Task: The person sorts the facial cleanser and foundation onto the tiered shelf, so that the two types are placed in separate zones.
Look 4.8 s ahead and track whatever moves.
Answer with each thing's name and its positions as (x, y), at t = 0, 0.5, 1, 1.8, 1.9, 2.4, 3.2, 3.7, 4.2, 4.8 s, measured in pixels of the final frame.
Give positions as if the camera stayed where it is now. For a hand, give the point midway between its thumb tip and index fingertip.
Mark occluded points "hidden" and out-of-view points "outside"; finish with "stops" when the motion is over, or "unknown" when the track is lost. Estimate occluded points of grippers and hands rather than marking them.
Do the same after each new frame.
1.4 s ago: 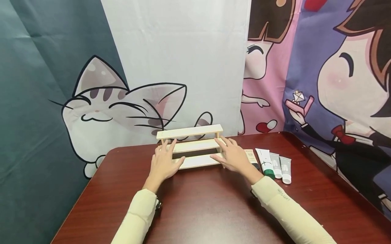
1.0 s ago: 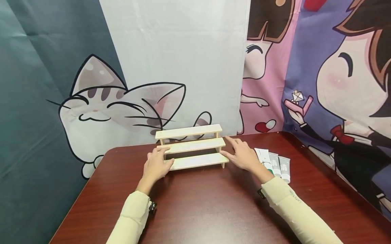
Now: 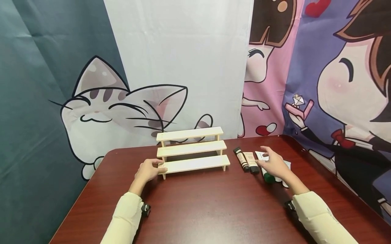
white cleanser tube with green cap: (265, 167) (265, 167) (264, 167) (260, 165) (260, 165) (260, 165) (254, 159) (251, 154) (244, 148) (232, 143)
right hand: (259, 154) (268, 159) (266, 165) (259, 163) (259, 163) (260, 162) (254, 156) (251, 152) (244, 147) (233, 142)

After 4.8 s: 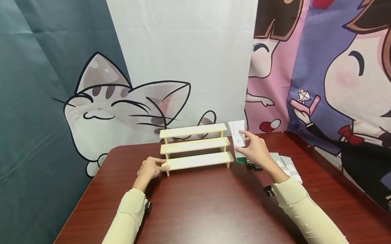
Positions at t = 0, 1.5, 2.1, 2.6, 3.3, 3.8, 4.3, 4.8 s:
white cleanser tube with green cap: (239, 141) (215, 132) (206, 130) (203, 127) (195, 123) (190, 120) (186, 118) (185, 116)
right hand: (237, 140) (214, 132) (204, 131) (202, 128) (194, 124) (187, 121) (184, 119) (183, 116)

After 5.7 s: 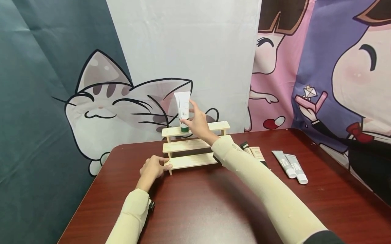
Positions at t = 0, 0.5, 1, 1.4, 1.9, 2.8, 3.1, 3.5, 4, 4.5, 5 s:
white cleanser tube with green cap: (183, 111) (182, 112) (179, 112) (177, 113) stops
right hand: (183, 109) (182, 110) (179, 112) (178, 114) (176, 115) (178, 117) (180, 118) (184, 121) (187, 128) (193, 132) (201, 137)

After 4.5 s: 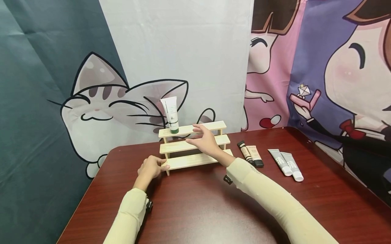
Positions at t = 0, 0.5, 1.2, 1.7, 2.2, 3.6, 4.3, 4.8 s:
right hand: (189, 132) (197, 137) (215, 143) (230, 145) (247, 144) (276, 153) (281, 158) (278, 159)

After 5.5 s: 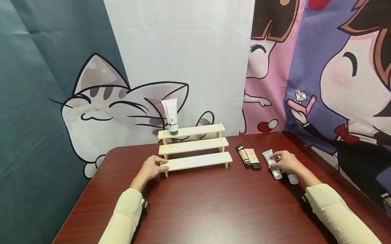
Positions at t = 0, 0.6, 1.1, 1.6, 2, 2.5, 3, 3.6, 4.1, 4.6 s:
pale gray cleanser tube with white cap: (272, 164) (271, 165) (270, 163) (268, 161) (263, 159) (259, 158) (253, 155) (248, 153) (244, 150) (237, 150)
right hand: (271, 165) (270, 164) (268, 162) (265, 160) (262, 159) (257, 157) (252, 155) (247, 152) (243, 149) (236, 150)

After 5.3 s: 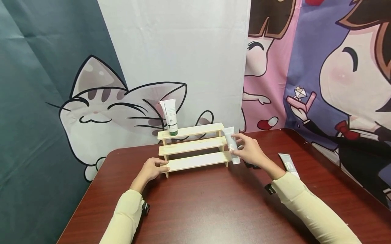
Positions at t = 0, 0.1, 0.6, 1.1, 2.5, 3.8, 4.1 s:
pale gray cleanser tube with white cap: (232, 145) (232, 144) (228, 141) (225, 137) (208, 129) (200, 123) (198, 121)
right hand: (231, 144) (230, 144) (228, 140) (225, 136) (207, 129) (199, 122) (198, 121)

